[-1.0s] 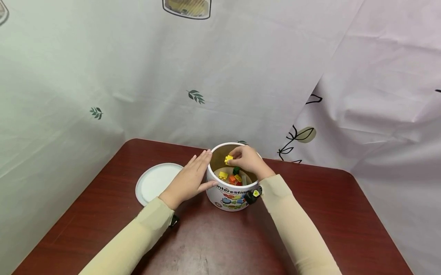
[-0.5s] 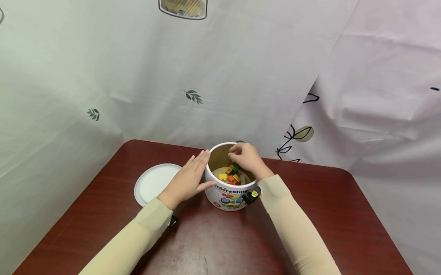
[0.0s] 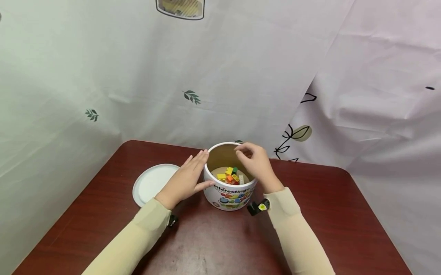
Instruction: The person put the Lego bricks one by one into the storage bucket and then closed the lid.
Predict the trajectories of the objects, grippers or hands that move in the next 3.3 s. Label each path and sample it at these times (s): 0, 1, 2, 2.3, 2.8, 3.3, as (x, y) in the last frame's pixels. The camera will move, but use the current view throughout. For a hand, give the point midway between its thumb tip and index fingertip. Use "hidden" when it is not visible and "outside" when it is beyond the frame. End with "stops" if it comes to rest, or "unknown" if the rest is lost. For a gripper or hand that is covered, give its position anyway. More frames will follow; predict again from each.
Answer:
round white bucket lid: (157, 186) (157, 186) (162, 188) (165, 190) (171, 186) (173, 181)
left hand: (207, 169) (152, 157) (129, 183) (132, 187) (143, 173) (144, 161)
right hand: (233, 152) (188, 213) (168, 212) (171, 215) (180, 211) (191, 192)

